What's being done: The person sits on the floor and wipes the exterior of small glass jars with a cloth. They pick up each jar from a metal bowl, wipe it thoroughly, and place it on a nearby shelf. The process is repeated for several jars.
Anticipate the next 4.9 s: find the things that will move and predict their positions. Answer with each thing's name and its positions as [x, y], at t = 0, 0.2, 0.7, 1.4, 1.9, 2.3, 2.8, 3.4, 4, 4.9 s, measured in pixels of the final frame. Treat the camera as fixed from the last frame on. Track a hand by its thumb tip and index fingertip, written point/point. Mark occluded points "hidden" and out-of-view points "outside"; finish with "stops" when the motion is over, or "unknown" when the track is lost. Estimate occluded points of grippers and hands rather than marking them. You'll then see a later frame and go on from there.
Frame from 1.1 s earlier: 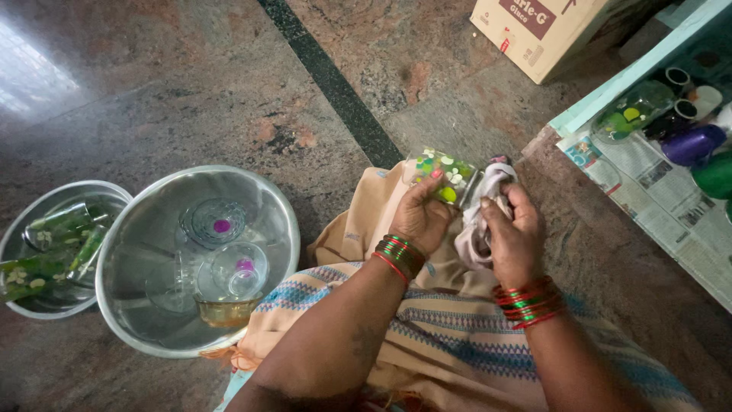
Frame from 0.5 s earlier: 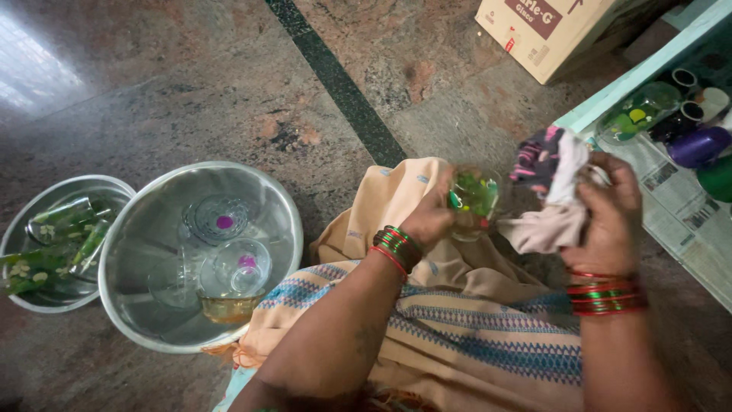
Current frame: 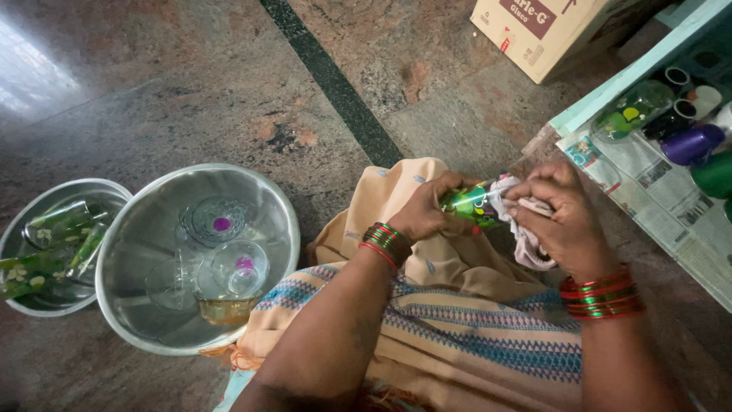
glass jar with green floral print: [471, 205] [472, 214] [456, 197] [455, 206] [441, 218] [428, 197] [438, 196] [441, 192] [460, 196] [523, 368]
pale pink wiping cloth: [520, 220] [523, 237] [509, 207] [486, 225] [468, 231] [450, 210] [456, 210] [458, 229] [487, 217] [704, 318]
left hand: [471, 233]/[480, 190] [469, 236]/[481, 191] [443, 173]/[450, 175] [441, 168]/[453, 179] [432, 186]/[440, 192] [390, 148]/[413, 159] [424, 155]/[436, 161] [417, 153]/[432, 146] [456, 180]/[457, 167] [557, 403]/[538, 306]
right hand: [515, 214]/[514, 201] [508, 228]/[493, 208] [516, 200]/[520, 180] [503, 211]/[497, 196] [467, 247]/[457, 225] [455, 223]/[450, 200] [455, 226]/[447, 204] [460, 222]/[459, 197] [480, 212]/[480, 195] outside

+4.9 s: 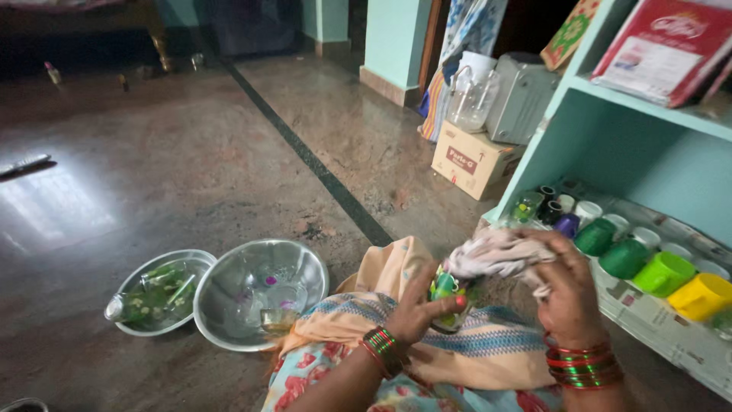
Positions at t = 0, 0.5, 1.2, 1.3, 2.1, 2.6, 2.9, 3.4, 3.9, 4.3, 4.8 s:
glass jar with green floral print: [450, 295] [447, 305] [456, 301] [435, 295] [418, 252] [402, 246] [410, 241] [427, 251] [408, 253] [402, 253] [453, 257]
pale pink wiping cloth: [499, 254] [475, 316] [515, 369] [469, 410] [438, 262] [411, 238] [429, 246] [445, 260] [443, 234] [429, 256] [442, 279]
left hand: [460, 298]/[454, 272] [447, 302]/[476, 293] [449, 282]/[473, 267] [435, 273]/[475, 272] [402, 250]/[426, 242] [397, 241]/[408, 235] [392, 231]/[401, 226] [437, 269]/[432, 231] [382, 238]/[393, 240] [382, 236]/[387, 239] [459, 241]/[450, 227]
right hand: [541, 265]/[523, 244] [465, 325]/[484, 275] [496, 371]/[518, 313] outside/[478, 377] [431, 283]/[442, 256] [410, 253]/[412, 231] [432, 237]/[422, 228] [444, 243]/[432, 241] [439, 235]/[440, 231] [425, 263]/[422, 257] [448, 267]/[451, 245]

